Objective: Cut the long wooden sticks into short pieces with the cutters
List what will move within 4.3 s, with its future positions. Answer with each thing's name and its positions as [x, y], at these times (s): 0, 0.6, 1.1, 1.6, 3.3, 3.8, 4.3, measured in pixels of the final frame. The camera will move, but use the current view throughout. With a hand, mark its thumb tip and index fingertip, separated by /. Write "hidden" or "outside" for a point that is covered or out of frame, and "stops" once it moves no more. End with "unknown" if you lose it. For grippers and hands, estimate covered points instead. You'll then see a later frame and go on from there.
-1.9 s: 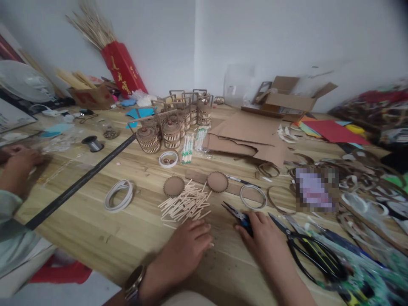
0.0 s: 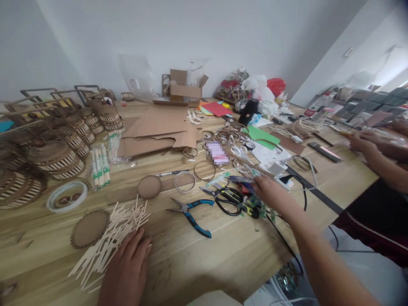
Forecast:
bunch of empty clear and green wrappers: [250, 194] [254, 194] [268, 196] [264, 201] hidden [316, 294] [316, 294]
right hand: [253, 183]/[252, 187] [232, 171]/[231, 169] [263, 186]/[266, 186] [249, 196]/[254, 186] unknown

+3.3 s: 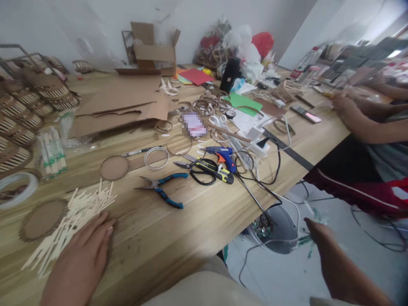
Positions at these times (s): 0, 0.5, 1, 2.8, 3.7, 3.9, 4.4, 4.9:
wrapped pair of chopsticks: [55, 152] [55, 152] [55, 152] [55, 152] [55, 152] [52, 150] outside [88, 163]
clear and green chopstick wrapper: hidden hidden hidden hidden hidden hidden outside [66, 160]

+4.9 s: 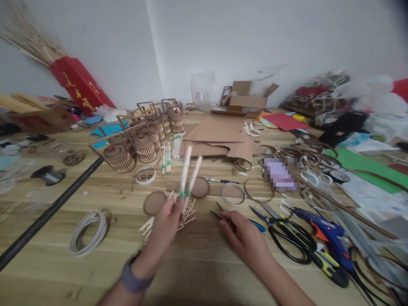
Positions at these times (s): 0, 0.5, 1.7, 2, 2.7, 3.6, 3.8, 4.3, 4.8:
blue-handled cutting pliers: [233, 218] [233, 218] [233, 218] [233, 218] [233, 218] [233, 218] [233, 218] [233, 224] [241, 227]
wrapped pair of chopsticks: [193, 179] [168, 180] stops
clear and green chopstick wrapper: [185, 173] [188, 178] [203, 238] [303, 225] hidden hidden hidden hidden hidden
long wooden stick: hidden hidden [200, 233] [165, 214] [215, 256] [211, 209] [198, 207] [199, 211] [219, 222]
long wooden stick: hidden hidden [199, 236] [165, 216] [214, 258] [212, 233] stops
short wooden stick piece: hidden hidden hidden hidden hidden [208, 242] [200, 235] [201, 240] [214, 256]
left hand: [183, 196]/[183, 209] [181, 212]/[180, 223] [184, 198]/[184, 210] [141, 188]/[147, 196] [198, 207]/[201, 214] [214, 238]/[216, 250] [208, 229]/[208, 238] [211, 238]/[211, 248] [223, 249]/[221, 264]
right hand: [225, 220]/[218, 216] [227, 216]/[221, 212] [210, 258]/[226, 285] [301, 236]/[321, 255] [219, 262]/[221, 279] [207, 224]/[210, 230] [202, 239]/[204, 220] [230, 253]/[228, 217] [244, 237]/[245, 228]

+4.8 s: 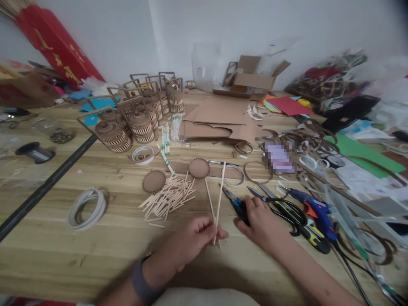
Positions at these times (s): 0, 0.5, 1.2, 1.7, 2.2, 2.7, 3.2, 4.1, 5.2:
blue-handled cutting pliers: [238, 206] [242, 236] [229, 220] [220, 215] [228, 230] [222, 230] [223, 231] [224, 233] [211, 200]
long wooden stick: [220, 201] [208, 197] [193, 190] [200, 190] [211, 197] [217, 204] [220, 202] [222, 202] [237, 192]
short wooden stick piece: [214, 230] [200, 224] [196, 216] [201, 215] [203, 226] [205, 232] [207, 232] [208, 227] hidden
left hand: [223, 225]/[220, 238] [210, 218]/[210, 225] [203, 209]/[202, 217] [210, 208]/[208, 216] [211, 220]/[212, 233] [217, 227]/[222, 242] [215, 228]/[220, 245] [213, 223]/[212, 240] [199, 210]/[205, 214]
right hand: [240, 215]/[242, 207] [255, 260]/[234, 241] [220, 240]/[218, 220] [212, 230]/[212, 213] [227, 243]/[224, 245] [227, 252]/[217, 244] [230, 253]/[219, 245] [225, 253]/[216, 243] [213, 203]/[213, 202]

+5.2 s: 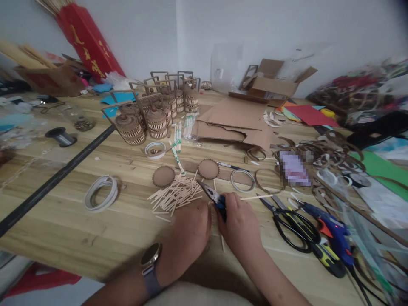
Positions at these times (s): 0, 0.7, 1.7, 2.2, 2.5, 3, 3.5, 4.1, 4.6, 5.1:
blue-handled cutting pliers: [219, 201] [228, 204] [220, 210] [243, 240] [237, 238] [236, 239] [235, 241] [233, 240] stops
long wooden stick: [247, 198] [236, 196] [210, 185] [221, 207] [230, 214] [230, 215] [229, 217] [230, 216] [228, 213] [227, 214]
short wooden stick piece: hidden hidden hidden [211, 226] [217, 236] [217, 237] [216, 237] [216, 232] stops
left hand: [206, 210]/[211, 215] [203, 192]/[205, 194] [220, 203]/[219, 210] [221, 225]/[223, 231] [232, 237]/[233, 252] [228, 237]/[229, 259] [224, 239]/[228, 250] [224, 231]/[222, 251] [223, 227]/[221, 246] [225, 227]/[222, 245]
right hand: [221, 205]/[220, 204] [222, 207]/[219, 205] [212, 217]/[214, 195] [241, 256]/[232, 250] [240, 261]/[229, 253] [243, 269]/[230, 255] [240, 267]/[231, 254] [240, 266]/[228, 254] [234, 262]/[221, 247] [234, 262]/[224, 249]

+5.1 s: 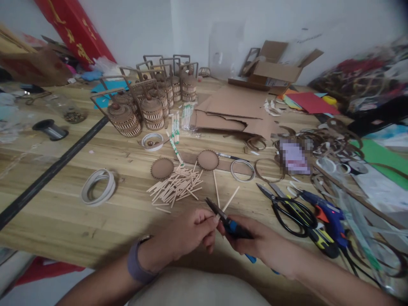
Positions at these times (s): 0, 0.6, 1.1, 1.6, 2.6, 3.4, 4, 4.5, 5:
blue-handled cutting pliers: [233, 226] [238, 210] [232, 194] [230, 208] [223, 207] [239, 228] [237, 228] [233, 224] [234, 224]
long wooden stick: [228, 204] [242, 197] [252, 193] [218, 208] [210, 186] [223, 212] [227, 213] [224, 210] [225, 210]
left hand: [226, 216]/[223, 233] [207, 209]/[207, 219] [204, 203]/[205, 211] [224, 208]/[220, 222] [221, 202]/[222, 211] [229, 220]/[230, 236] [230, 225]/[225, 242] [222, 216]/[221, 233] [219, 218]/[218, 233]
right hand: [236, 249]/[225, 237] [233, 210]/[227, 204] [228, 196]/[229, 199] [220, 208]/[215, 201] [211, 214]/[214, 197] [233, 240]/[224, 235] [233, 242]/[227, 242] [229, 237]/[224, 235] [226, 236]/[222, 237]

